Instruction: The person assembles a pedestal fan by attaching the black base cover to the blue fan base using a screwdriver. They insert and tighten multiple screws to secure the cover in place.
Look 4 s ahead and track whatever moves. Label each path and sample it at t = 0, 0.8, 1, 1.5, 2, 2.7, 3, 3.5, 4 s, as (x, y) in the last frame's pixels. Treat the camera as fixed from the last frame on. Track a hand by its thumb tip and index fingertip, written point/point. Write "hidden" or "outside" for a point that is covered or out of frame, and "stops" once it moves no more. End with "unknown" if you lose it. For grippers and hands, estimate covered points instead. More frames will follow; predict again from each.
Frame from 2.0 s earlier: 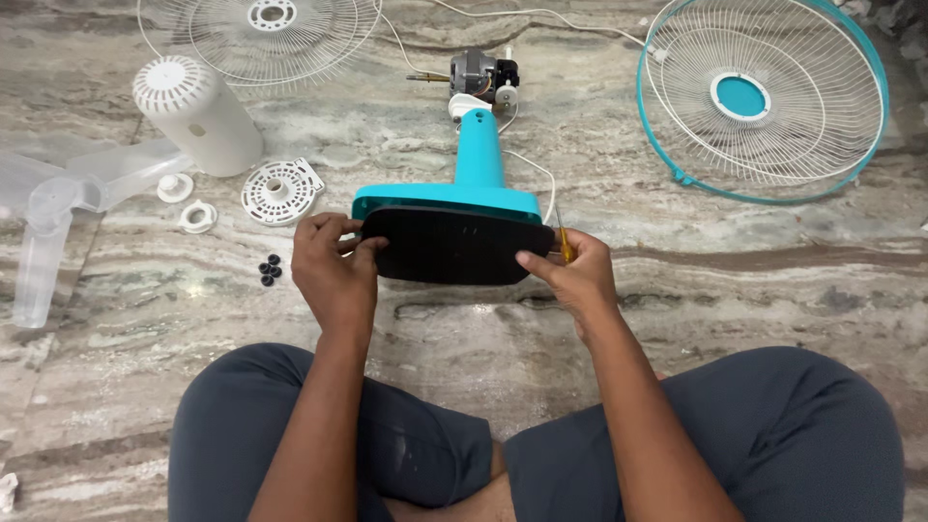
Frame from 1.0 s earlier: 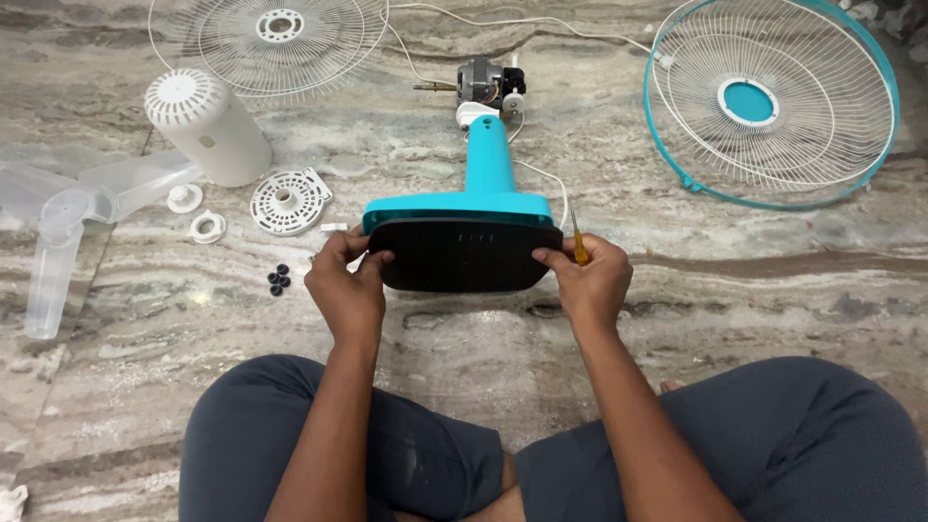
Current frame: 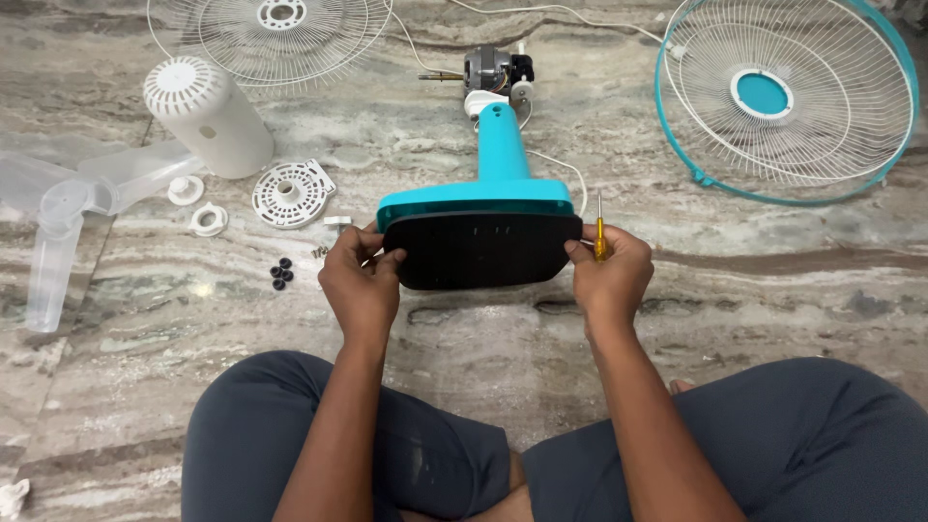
black base cover: (481, 251) (481, 243) (481, 243) (482, 249) (482, 255) (488, 243) (487, 240) (484, 229) (485, 229)
left hand: (392, 253)/(383, 248) (392, 244)/(382, 241) (391, 244)/(381, 239) (395, 248)/(383, 243) (401, 250)/(389, 241) (406, 236)/(392, 220) (402, 227)/(398, 214) (406, 219)/(390, 227) (403, 215)/(391, 222)

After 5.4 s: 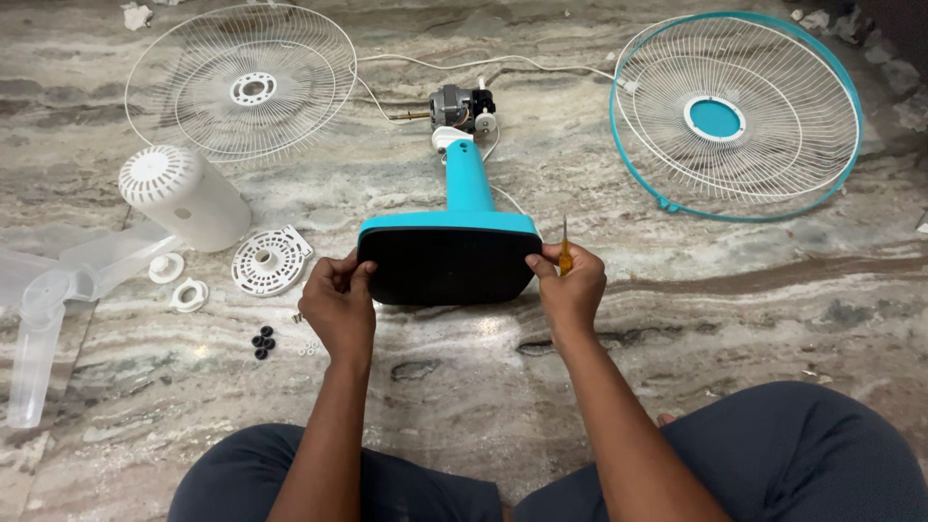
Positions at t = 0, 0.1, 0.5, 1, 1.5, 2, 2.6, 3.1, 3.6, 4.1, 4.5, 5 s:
black base cover: (450, 265) (449, 266) (442, 266) (439, 264) (444, 268) (453, 287) (452, 253) (448, 294) (440, 273) (441, 269) stops
yellow-handled screwdriver: (566, 255) (564, 256) (560, 255) (568, 253) (564, 253) (551, 273) (553, 275) (543, 269) (556, 257) (564, 253) stops
left hand: (366, 262)/(358, 270) (367, 261)/(354, 265) (363, 260)/(349, 264) (361, 259)/(347, 261) (358, 265)/(346, 264) (390, 283)/(375, 274) (394, 304)/(391, 283) (401, 283)/(399, 263) (363, 265)/(344, 238) (354, 256)/(342, 240) stops
right hand: (529, 256)/(542, 250) (529, 256)/(540, 251) (525, 253)/(539, 250) (530, 257)/(535, 250) (525, 260)/(537, 245) (513, 283)/(518, 261) (511, 275)/(528, 279) (506, 284)/(518, 267) (512, 266)/(527, 255) (520, 250)/(534, 241) stops

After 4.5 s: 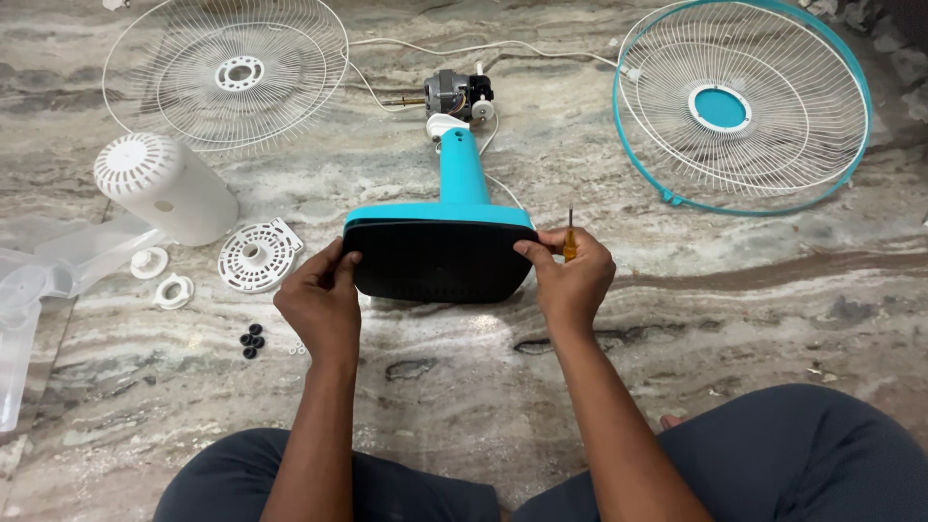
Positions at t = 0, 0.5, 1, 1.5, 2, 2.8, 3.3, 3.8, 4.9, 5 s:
black base cover: (439, 262) (437, 259) (434, 257) (433, 257) (418, 247) (434, 300) (432, 256) stops
yellow-handled screwdriver: (570, 244) (569, 242) (568, 245) (560, 244) (557, 255) (540, 273) (553, 261) stops
left hand: (353, 251)/(337, 237) (350, 247)/(336, 231) (347, 243)/(332, 230) (345, 243)/(330, 230) (351, 257)/(288, 238) (350, 287)/(379, 253) (348, 260)/(327, 240) (344, 247)/(333, 239) (331, 245)/(328, 241) (331, 247)/(328, 241)
right hand: (519, 241)/(541, 238) (523, 242)/(542, 240) (526, 241)/(540, 238) (511, 243)/(535, 222) (513, 249)/(519, 240) (489, 290)/(497, 260) (510, 267)/(523, 274) (524, 259)/(539, 256) (529, 260)/(539, 263) (526, 264)/(533, 266)

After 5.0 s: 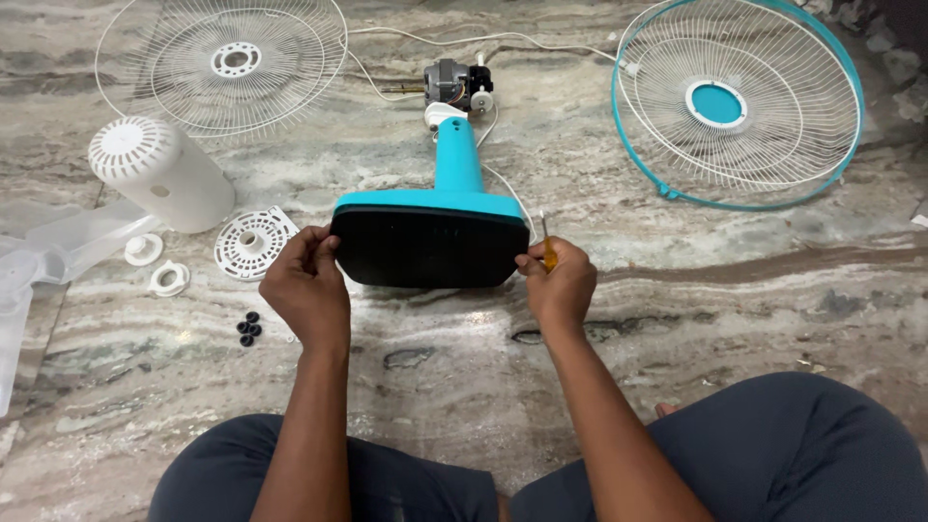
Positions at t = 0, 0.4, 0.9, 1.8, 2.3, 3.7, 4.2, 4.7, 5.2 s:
left hand: (328, 236)/(326, 230) (330, 233)/(329, 234) (337, 234)/(332, 234) (339, 234)/(326, 228) (332, 233)/(335, 223) (350, 235)/(337, 220) (358, 234)/(344, 226) (353, 239)/(344, 212) (380, 279)/(363, 229)
right hand: (522, 257)/(528, 258) (520, 256)/(532, 257) (504, 253)/(524, 236) (505, 246)/(523, 251) (509, 246)/(520, 248) (517, 235)/(529, 236) (521, 235)/(530, 239) (514, 240)/(526, 229) (519, 232)/(530, 223)

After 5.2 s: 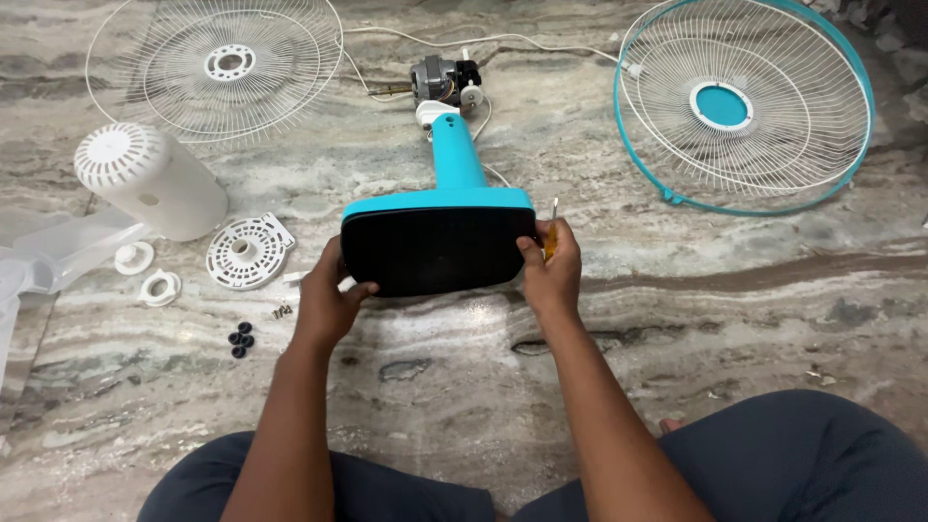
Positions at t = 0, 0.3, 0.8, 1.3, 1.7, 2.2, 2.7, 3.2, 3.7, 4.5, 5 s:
yellow-handled screwdriver: (551, 239) (550, 239) (555, 241) (554, 234) (553, 236) (537, 255) (536, 249) (548, 232) (553, 238) (464, 330) (423, 355)
left hand: (377, 285)/(358, 234) (369, 283)/(354, 241) (367, 269)/(343, 225) (380, 281)/(357, 241) (369, 268)/(351, 222) (368, 287)/(351, 239) (364, 288)/(356, 259) (352, 232)/(338, 207) (362, 248)/(338, 211) (321, 304)/(316, 299) (326, 313)/(320, 306)
right hand: (519, 236)/(531, 226) (517, 235)/(531, 230) (516, 230)/(529, 234) (501, 239)/(536, 198) (504, 246)/(529, 212) (495, 282)/(525, 232) (496, 272)/(516, 239) (501, 239)/(521, 198) (499, 243)/(541, 200) (439, 353)/(443, 338) (408, 380)/(418, 360)

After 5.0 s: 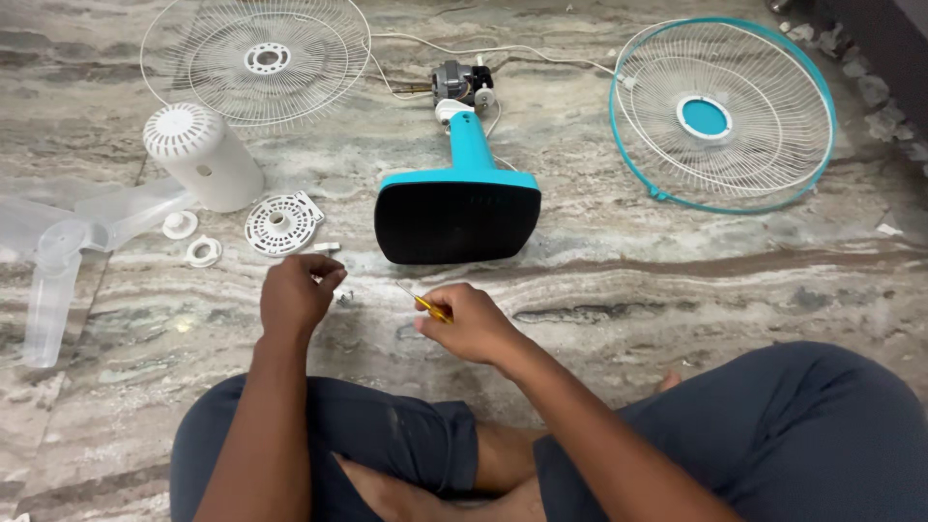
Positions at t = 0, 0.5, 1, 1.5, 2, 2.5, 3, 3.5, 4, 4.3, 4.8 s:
yellow-handled screwdriver: (428, 306) (457, 305) (435, 305) (450, 294) (456, 285) (464, 283) (460, 285) (461, 284) (460, 288) (462, 290) (467, 303)
small metal screw: hidden hidden hidden (407, 275) (428, 290) (435, 290) (432, 291) (433, 292) (432, 294) (435, 294) (437, 306)
left hand: (343, 274)/(338, 268) (331, 273)/(324, 262) (344, 279)/(338, 272) (403, 280)/(407, 269) (429, 291)/(425, 272) (351, 265)/(343, 252) (303, 296)/(304, 286) (306, 299)/(301, 293) (303, 293)/(298, 294) (304, 280)/(297, 283) (379, 279)/(377, 272)
right hand: (415, 324)/(423, 313) (455, 314)/(448, 300) (434, 312)/(429, 306) (432, 296)/(439, 297) (432, 290)/(431, 291) (434, 290)/(437, 294) (432, 291)/(433, 296) (433, 292)/(434, 296) (432, 295)/(433, 298) (433, 295)/(436, 299) (435, 307)/(438, 309)

